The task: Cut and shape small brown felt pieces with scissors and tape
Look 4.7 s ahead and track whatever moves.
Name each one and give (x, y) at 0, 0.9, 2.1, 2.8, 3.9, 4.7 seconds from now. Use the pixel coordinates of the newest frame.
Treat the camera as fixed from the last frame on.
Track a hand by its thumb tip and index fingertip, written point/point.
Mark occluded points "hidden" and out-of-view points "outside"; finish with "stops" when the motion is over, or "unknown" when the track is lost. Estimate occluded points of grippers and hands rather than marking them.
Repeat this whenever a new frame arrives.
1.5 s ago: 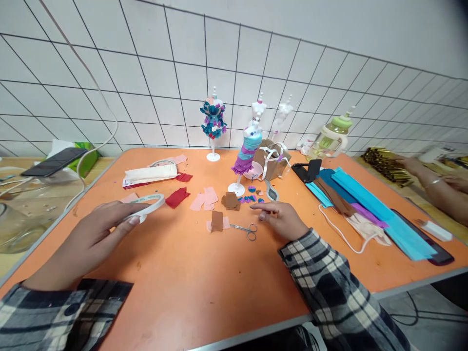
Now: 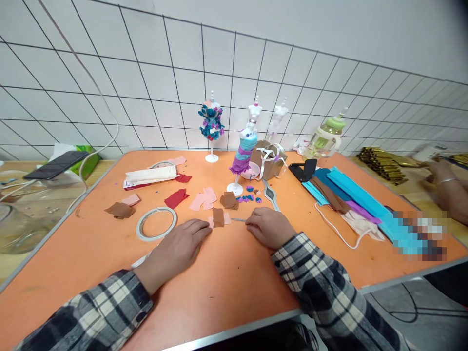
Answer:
brown felt piece: (218, 217) (216, 240) (210, 212) stops
pink felt piece: (226, 219) (223, 238) (208, 234) stops
left hand: (203, 237)/(214, 233) (206, 251)/(209, 254) (208, 248)/(210, 250) stops
right hand: (245, 228)/(244, 227) (223, 223)/(220, 224) (214, 247)/(216, 249) (214, 245)/(218, 248) stops

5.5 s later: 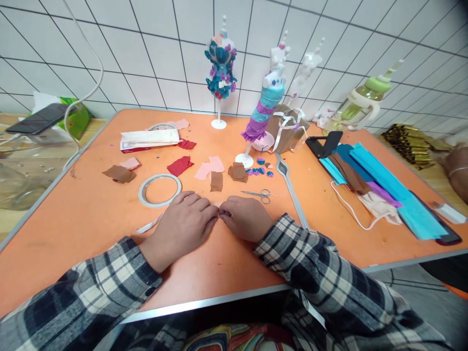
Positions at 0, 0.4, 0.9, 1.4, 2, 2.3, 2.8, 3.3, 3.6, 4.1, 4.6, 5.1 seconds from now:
right hand: (222, 212)/(223, 216) (222, 214)/(222, 216) (222, 212)/(223, 216) (222, 213)/(221, 215) (222, 213)/(223, 214) (222, 213)/(226, 214) (227, 211)/(231, 210) (237, 207)/(229, 208) (225, 215)/(224, 214) stops

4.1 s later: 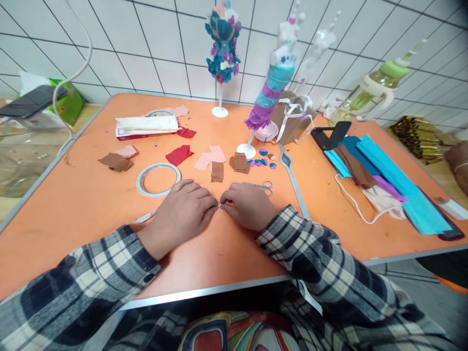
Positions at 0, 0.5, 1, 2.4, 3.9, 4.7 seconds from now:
brown felt piece: (217, 172) (217, 172) (217, 172) (216, 189) (216, 190) (216, 193)

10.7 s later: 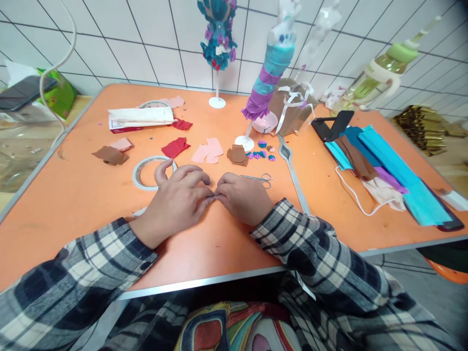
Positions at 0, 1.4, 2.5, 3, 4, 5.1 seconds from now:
pink felt piece: hidden (210, 190) (203, 176) (205, 180) (208, 179) (201, 180)
left hand: (210, 195)/(209, 199) (205, 188)/(205, 194) (202, 178)/(205, 183) (204, 182)/(207, 187) (205, 182)/(208, 185) (200, 179)/(202, 184)
right hand: (218, 194)/(219, 198) (268, 175)/(264, 176) (198, 189)/(206, 187) (202, 187)/(208, 183) (203, 184)/(215, 181) (202, 192)/(208, 179)

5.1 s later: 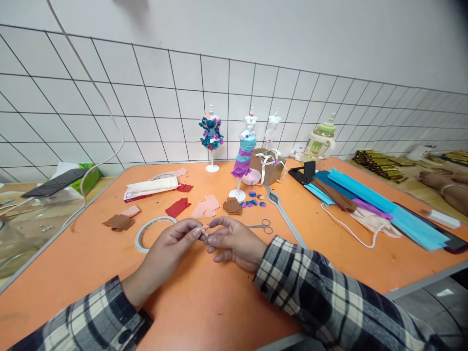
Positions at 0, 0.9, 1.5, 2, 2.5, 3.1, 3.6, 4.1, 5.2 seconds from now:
brown felt piece: (204, 236) (213, 251) (211, 239) (210, 229) (209, 230) hidden hidden hidden hidden
pink felt piece: (204, 231) (214, 255) (216, 252) (210, 235) (209, 236) (214, 245) (216, 278) (212, 259) (215, 244)
left hand: (203, 230)/(205, 236) (200, 247)/(208, 256) (210, 251)/(211, 253) (205, 235)/(205, 241) (207, 231)/(207, 237) (208, 241)/(208, 252) (213, 274)/(212, 286) (209, 261)/(204, 271) (211, 245)/(213, 254)
right hand: (206, 240)/(210, 230) (216, 243)/(209, 242) (213, 245)/(210, 242) (210, 239)/(214, 236) (208, 235)/(216, 227) (211, 246)/(213, 233) (212, 272)/(210, 255) (214, 255)/(207, 251) (216, 245)/(215, 243)

